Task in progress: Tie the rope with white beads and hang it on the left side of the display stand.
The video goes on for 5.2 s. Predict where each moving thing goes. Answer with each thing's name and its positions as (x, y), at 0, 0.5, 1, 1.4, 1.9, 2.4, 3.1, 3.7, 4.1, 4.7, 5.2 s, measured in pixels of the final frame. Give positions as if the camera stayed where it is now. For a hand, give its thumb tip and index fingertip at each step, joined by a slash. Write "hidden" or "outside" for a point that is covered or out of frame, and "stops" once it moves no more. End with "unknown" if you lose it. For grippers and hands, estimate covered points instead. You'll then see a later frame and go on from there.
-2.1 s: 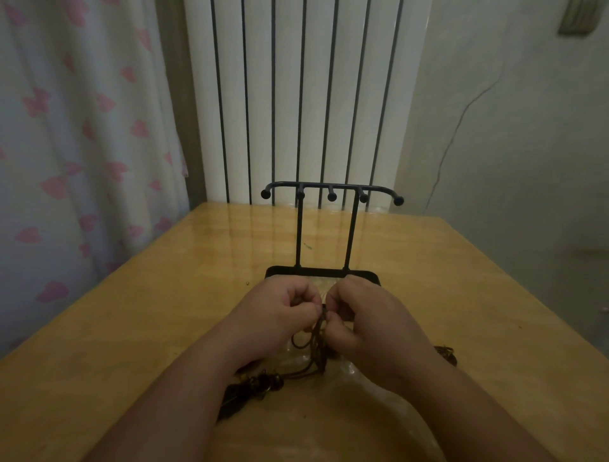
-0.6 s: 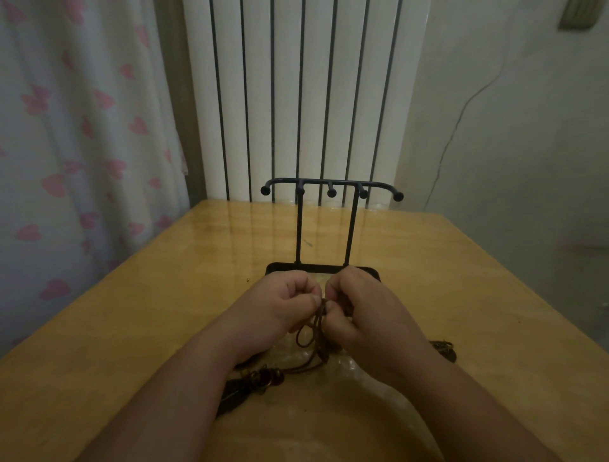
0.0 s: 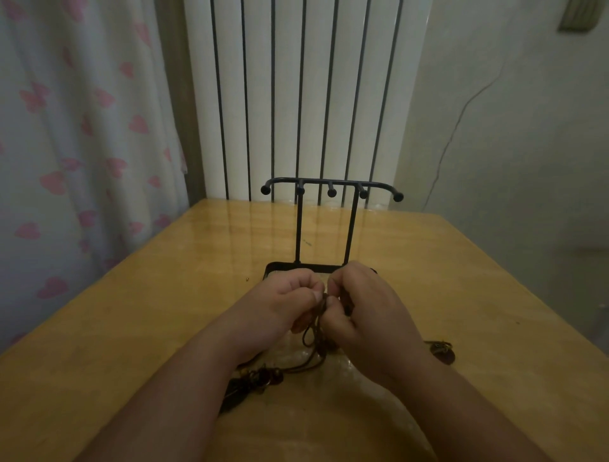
brown cord with white beads and dark tassel: (318, 324) (320, 321) (318, 326) (319, 323) (320, 321) (321, 320) (328, 317) (336, 313) (332, 310) (330, 312) (319, 312)
left hand: (321, 295)/(325, 307) (319, 293)/(327, 304) (321, 298)/(325, 306) (319, 292)/(327, 302) (321, 289)/(324, 298) (321, 289)/(324, 297) (318, 287)/(323, 295) (312, 280)/(318, 292) (316, 279)/(323, 292) (316, 286)/(321, 297) (303, 267)/(316, 282)
right hand: (321, 303)/(327, 306) (325, 301)/(327, 303) (321, 303)/(325, 304) (323, 302)/(329, 304) (322, 297)/(328, 298) (323, 296)/(323, 297) (330, 290)/(329, 297) (332, 281)/(324, 282) (337, 281)/(330, 290) (342, 290)/(333, 269) (341, 282)/(330, 285)

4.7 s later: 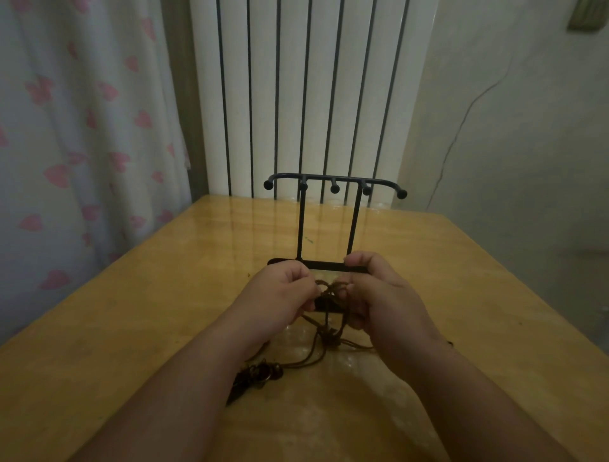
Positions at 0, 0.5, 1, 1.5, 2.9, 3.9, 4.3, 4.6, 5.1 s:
brown cord with white beads and dark tassel: (331, 309) (320, 308) (338, 308) (335, 305) (344, 308) (338, 314) (347, 318) stops
left hand: (318, 282)/(323, 293) (304, 263)/(318, 278) (306, 276)/(311, 282) (304, 273)/(303, 267) (315, 269)/(327, 267) (303, 257)/(311, 248) (302, 259)/(308, 249) (311, 267)/(315, 267) (324, 277)/(328, 282)
right hand: (343, 287)/(335, 265) (342, 279)/(332, 281) (366, 282)/(355, 276) (369, 274)/(364, 270) (377, 263)/(369, 253) (330, 284)/(322, 279) (336, 279)/(327, 279) (341, 271)/(333, 271) (336, 275)/(329, 279)

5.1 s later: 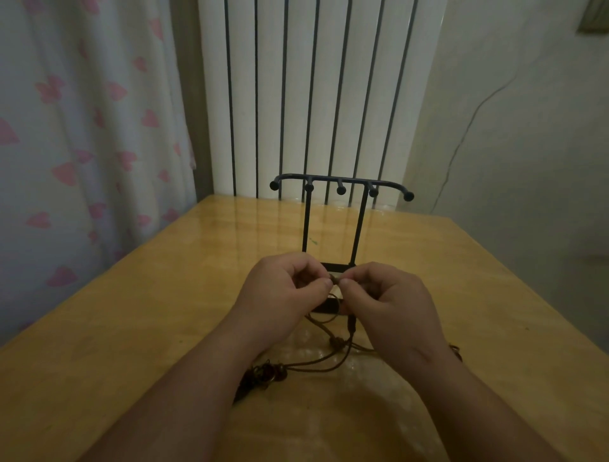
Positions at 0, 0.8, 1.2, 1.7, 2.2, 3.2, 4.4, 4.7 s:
brown cord with white beads and dark tassel: (351, 322) (339, 324) (334, 323) (332, 327) stops
left hand: (330, 279)/(334, 283) (329, 284)/(332, 292) (328, 283)/(331, 290) (332, 290)/(339, 294) (332, 306)/(335, 307) (329, 304)/(329, 308) (330, 299)/(333, 308) (330, 302)/(334, 310)
right hand: (342, 277)/(335, 280) (337, 289)/(333, 290) (337, 290)/(333, 290) (332, 302)/(339, 302) (332, 310)/(336, 307) stops

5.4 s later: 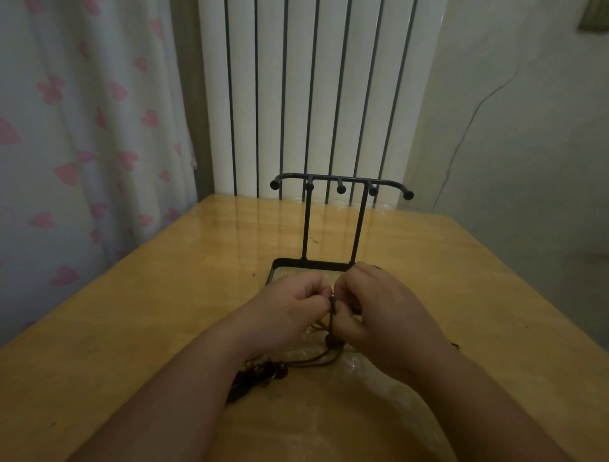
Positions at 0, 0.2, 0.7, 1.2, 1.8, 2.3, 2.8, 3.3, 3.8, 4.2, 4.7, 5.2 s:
brown cord with white beads and dark tassel: (331, 329) (330, 329) (327, 317) (333, 322) (331, 322) (330, 323) (332, 324) (335, 314) (340, 316) (340, 317) (336, 312) (330, 309)
left hand: (331, 301)/(331, 308) (330, 301)/(333, 309) (321, 285)/(329, 295) (329, 285)/(335, 297) (326, 282)/(329, 292) (325, 286)/(327, 296) (328, 285)/(330, 293) (324, 279)/(330, 285) (327, 286)/(334, 291) (332, 288)/(335, 292) (322, 277)/(328, 285) (314, 279)/(322, 292)
right hand: (331, 306)/(336, 307) (329, 305)/(335, 304) (336, 285)/(336, 284) (338, 284)/(336, 291) (332, 289)/(335, 295) (330, 287)/(328, 292) (330, 287)/(329, 292) (341, 277)/(337, 283) (346, 273)/(339, 279) (345, 276)/(339, 278) (340, 276)/(331, 280) (359, 287)/(349, 267)

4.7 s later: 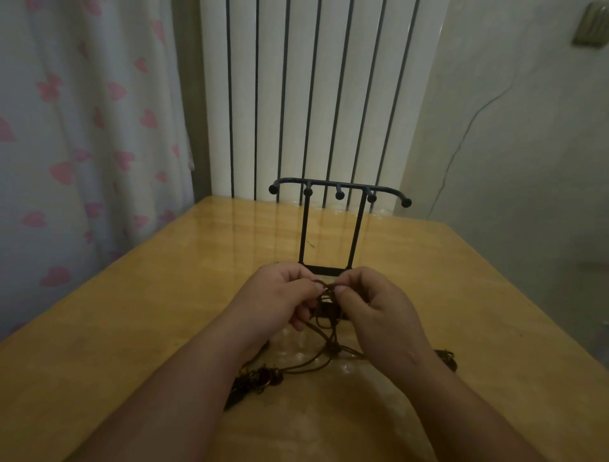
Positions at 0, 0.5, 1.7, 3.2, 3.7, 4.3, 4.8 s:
brown cord with white beads and dark tassel: (333, 319) (327, 316) (318, 316) (333, 316) (331, 314) (322, 313) (328, 310)
left hand: (319, 284)/(325, 292) (311, 285)/(319, 298) (299, 269)/(312, 270) (320, 284)/(332, 278) (320, 278)/(331, 267) (310, 268)/(319, 256) (303, 257)/(313, 250)
right hand: (337, 283)/(329, 287) (356, 294)/(347, 274) (345, 279)/(337, 299) (387, 253)/(373, 263) (361, 276)/(365, 249) (323, 302)/(311, 296) (321, 319)/(320, 290)

